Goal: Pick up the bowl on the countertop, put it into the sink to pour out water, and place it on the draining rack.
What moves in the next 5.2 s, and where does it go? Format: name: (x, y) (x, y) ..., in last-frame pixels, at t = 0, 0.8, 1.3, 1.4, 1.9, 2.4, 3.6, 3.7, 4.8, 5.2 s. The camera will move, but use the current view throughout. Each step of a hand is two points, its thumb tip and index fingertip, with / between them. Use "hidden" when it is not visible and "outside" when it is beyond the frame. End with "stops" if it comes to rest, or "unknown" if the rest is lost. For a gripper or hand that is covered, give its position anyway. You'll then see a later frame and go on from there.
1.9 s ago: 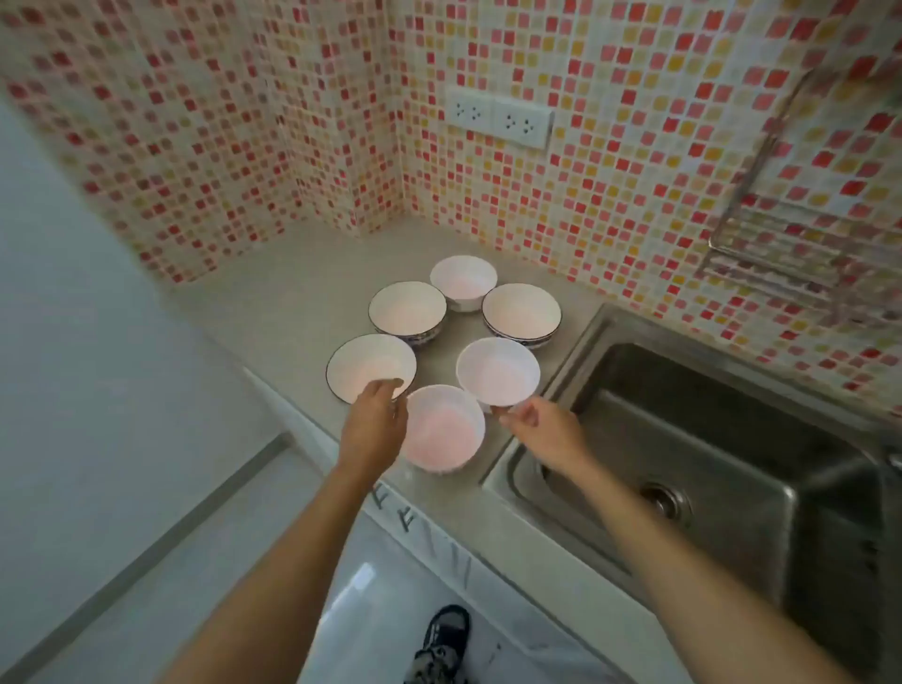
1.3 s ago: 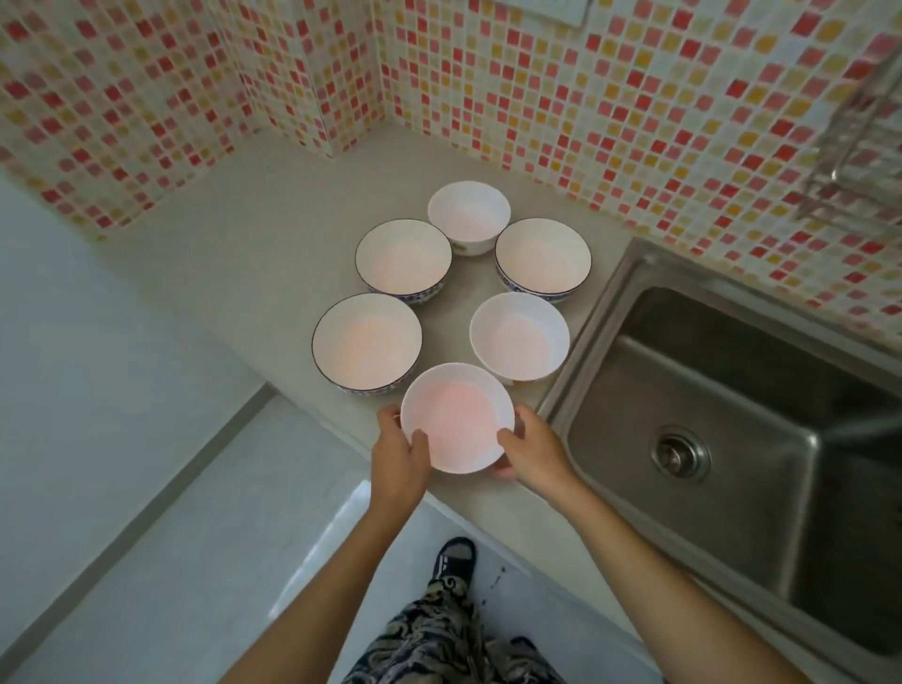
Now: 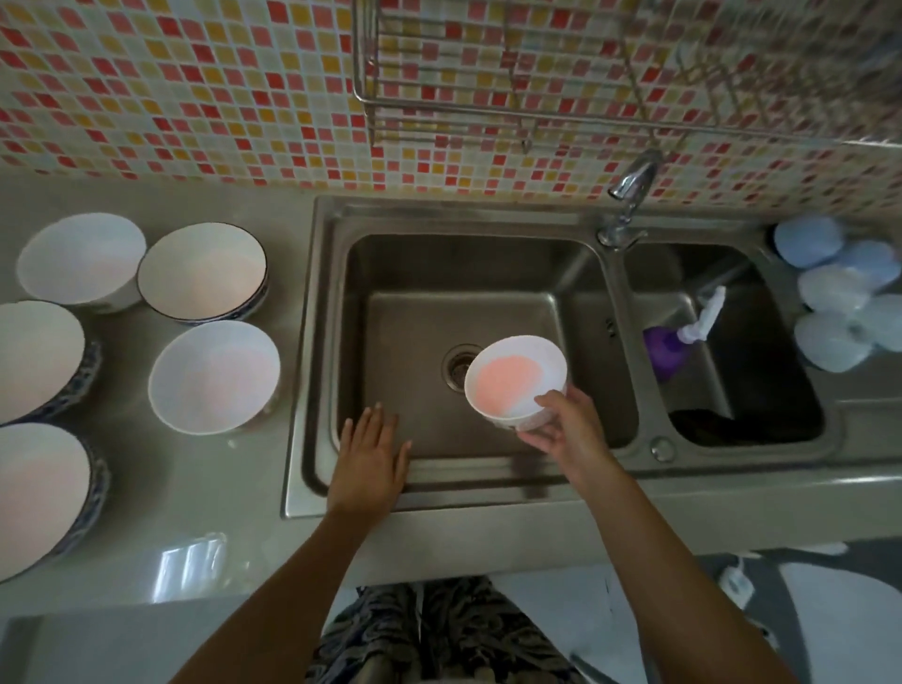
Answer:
white bowl with red print: (516, 382) (527, 373) (515, 368) (517, 370) (528, 354) (592, 270) (561, 42) (552, 52) (582, 65) (582, 65)
left hand: (407, 441)/(391, 411) (407, 442)/(386, 411) (406, 442)/(385, 411) (406, 441)/(385, 410) (404, 421)/(387, 379) (520, 175)/(515, 86) (551, 139)/(516, 52) (548, 138)/(516, 52) (399, 237)/(352, 170) (181, 380)/(124, 365)
right hand: (533, 401)/(545, 384) (510, 403)/(555, 355) (534, 421)/(511, 369) (543, 421)/(513, 372) (513, 387)/(561, 338) (656, 286)/(646, 285) (605, 96)/outside (593, 105)/outside (488, 184)/(489, 123) (270, 366)/(303, 331)

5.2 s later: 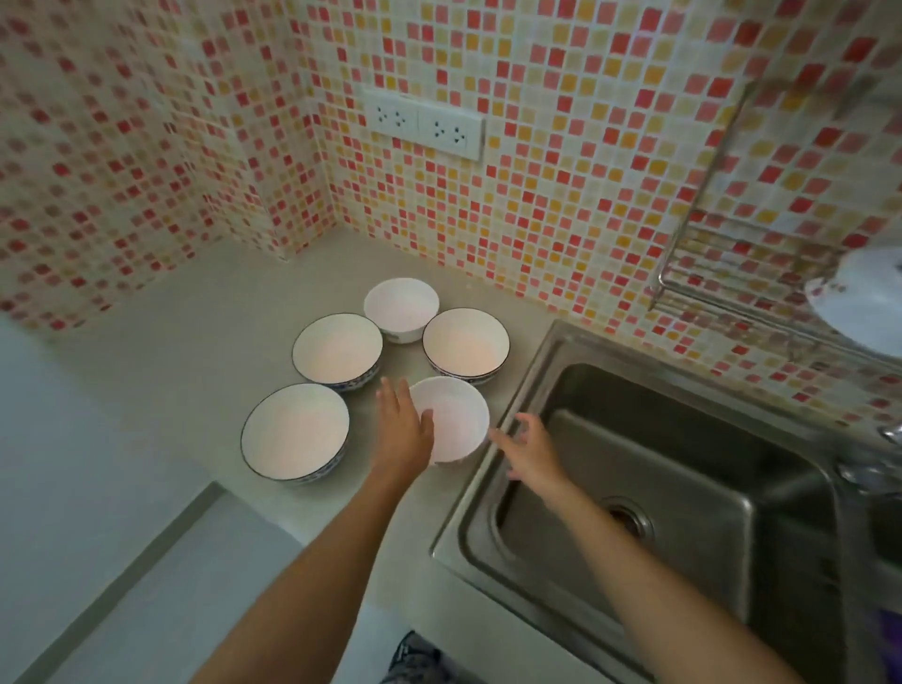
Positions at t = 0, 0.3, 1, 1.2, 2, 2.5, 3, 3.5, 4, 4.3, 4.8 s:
white bowl with bear print: (451, 419) (441, 423) (594, 482) (654, 529) (711, 592) (702, 584) (677, 579) (700, 572) (704, 498) (745, 423) (851, 240)
left hand: (425, 410)/(399, 382) (410, 413)/(398, 400) (549, 436)/(558, 442) (573, 486)/(565, 474) (579, 566)/(563, 527) (575, 561)/(561, 519) (577, 561)/(563, 513) (576, 564)/(561, 507) (606, 440)/(613, 390) (672, 323)/(695, 265) (686, 318)/(701, 253)
right hand: (485, 431)/(513, 416) (469, 451)/(475, 430) (607, 520)/(607, 503) (661, 571)/(661, 558) (711, 618)/(732, 613) (679, 608)/(737, 598) (695, 643)/(708, 578) (667, 607)/(733, 592) (750, 518)/(730, 519) (850, 448)/(788, 438) outside

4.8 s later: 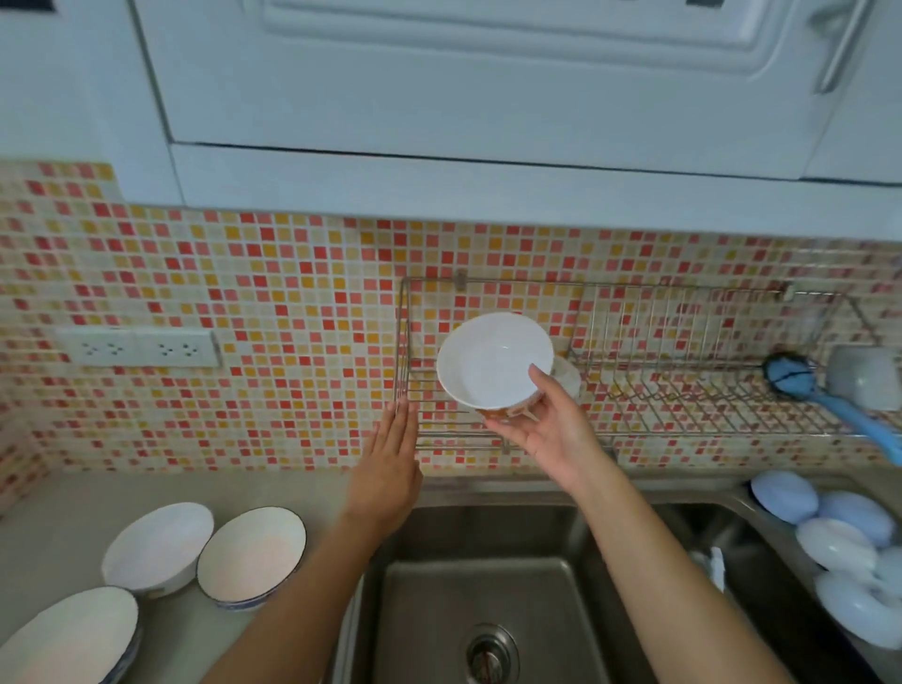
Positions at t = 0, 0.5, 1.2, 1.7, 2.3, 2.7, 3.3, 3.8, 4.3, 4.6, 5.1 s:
white bowl with red print: (565, 378) (565, 378) (565, 378) (565, 378) (541, 383) stops
white bowl with bear print: (495, 362) (451, 381) (441, 387) (451, 387) stops
white bowl with bear print: (156, 549) (156, 549) (156, 549) (156, 549) (156, 549) (156, 549) (156, 549) (160, 545) (162, 496) (238, 504) (450, 559)
left hand: (423, 452)/(411, 402) (417, 453)/(412, 401) (432, 447)/(415, 399) (482, 413)/(459, 373) (461, 435)/(444, 388) (251, 529)/(242, 494) (112, 563)/(98, 544) (117, 560)/(100, 553) (114, 517)/(104, 498) (171, 506)/(181, 481) (379, 554)/(381, 539)
right hand: (521, 375)/(519, 373) (459, 423)/(463, 357) (451, 394)/(457, 354) (519, 397)/(546, 365) (526, 396)/(545, 370) (335, 511)/(334, 492) (200, 536)/(202, 517) (202, 528)/(209, 528) (200, 495)/(214, 480) (253, 520)/(273, 498) (470, 576)/(479, 550)

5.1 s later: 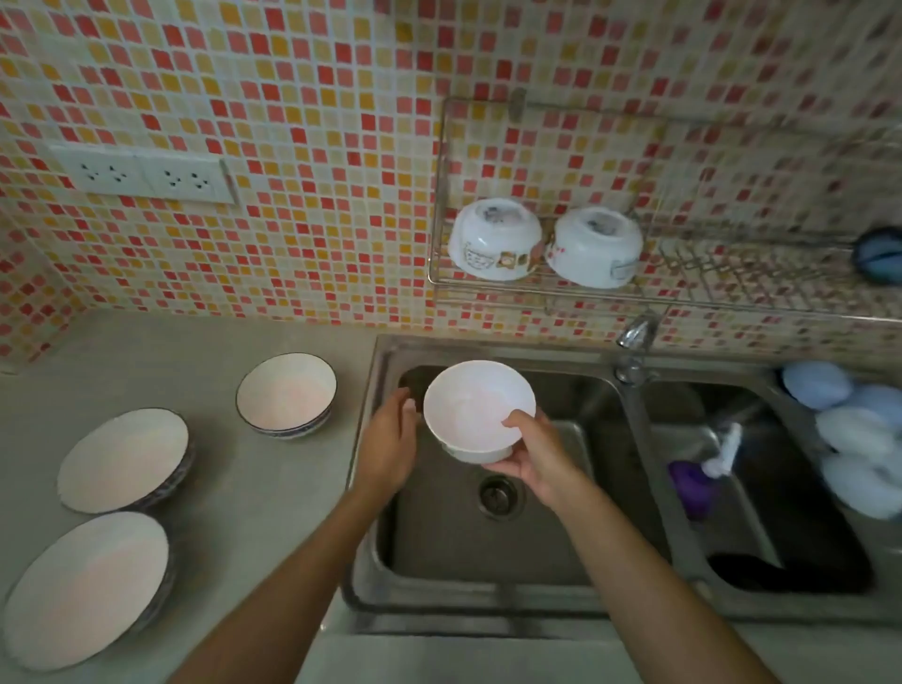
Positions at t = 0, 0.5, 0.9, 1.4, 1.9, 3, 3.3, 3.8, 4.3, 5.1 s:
white bowl with bear print: (479, 410) (557, 487) (564, 502) (547, 503) (528, 492) (568, 323) (572, 233) (507, 210) (483, 233) (493, 232)
left hand: (411, 399)/(412, 387) (451, 528)/(433, 507) (447, 532)/(426, 505) (447, 532)/(424, 505) (446, 534)/(424, 505) (489, 306)/(466, 255) (490, 307)/(457, 255) (485, 306)/(459, 251) (486, 306)/(463, 251) (518, 256)/(497, 212)
right hand: (499, 426)/(507, 405) (579, 498)/(587, 480) (572, 513)/(583, 503) (528, 536)/(566, 494) (561, 542)/(540, 485) (632, 331)/(594, 333) (619, 245)/(619, 241) (523, 254)/(535, 169) (510, 259)/(496, 208) (581, 264)/(612, 226)

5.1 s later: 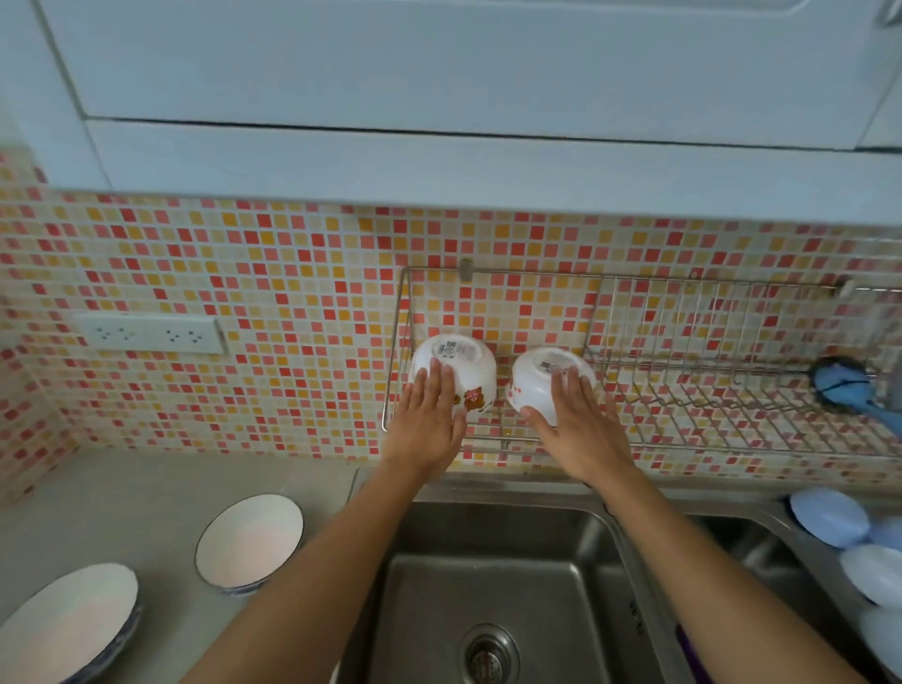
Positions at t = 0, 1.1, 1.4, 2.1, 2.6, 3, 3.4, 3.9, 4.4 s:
blue floral patterned bowl: hidden outside outside (427, 664) outside outside (525, 663) (521, 673) (520, 675)
left hand: (466, 405)/(447, 363) outside outside (377, 627)/(391, 618) outside outside outside outside outside
right hand: (529, 409)/(559, 369) outside outside outside/(450, 678) outside outside outside/(559, 662) outside/(557, 670) outside

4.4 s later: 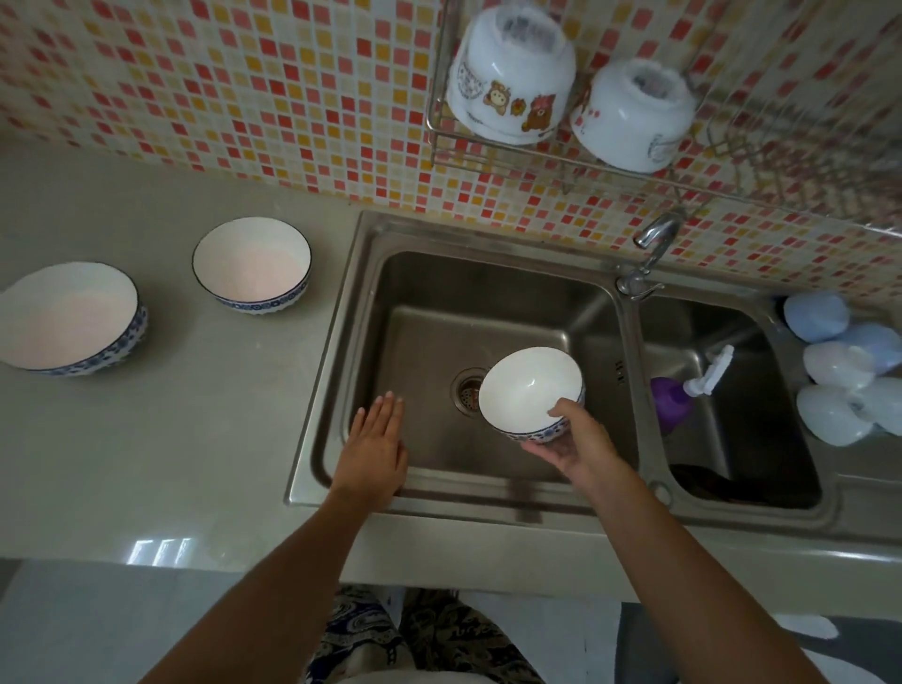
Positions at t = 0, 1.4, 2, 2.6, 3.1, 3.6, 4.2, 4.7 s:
blue floral patterned bowl: (531, 395) (823, 19) (633, 101) (630, 108) (640, 113) (648, 111) (648, 111) hidden
left hand: (406, 439)/(398, 391) (559, 167)/(533, 109) (547, 167)/(536, 105) (568, 170)/(537, 103) (604, 117)/(568, 43) (581, 127)/(553, 47) (356, 161)/(331, 82) (10, 330)/outside
right hand: (546, 413)/(549, 404) (768, 71)/(848, 28) (649, 148)/(680, 46) (642, 175)/(661, 71) (646, 162)/(669, 84) (637, 152)/(667, 99) (454, 175)/(472, 121) (101, 323)/(140, 312)

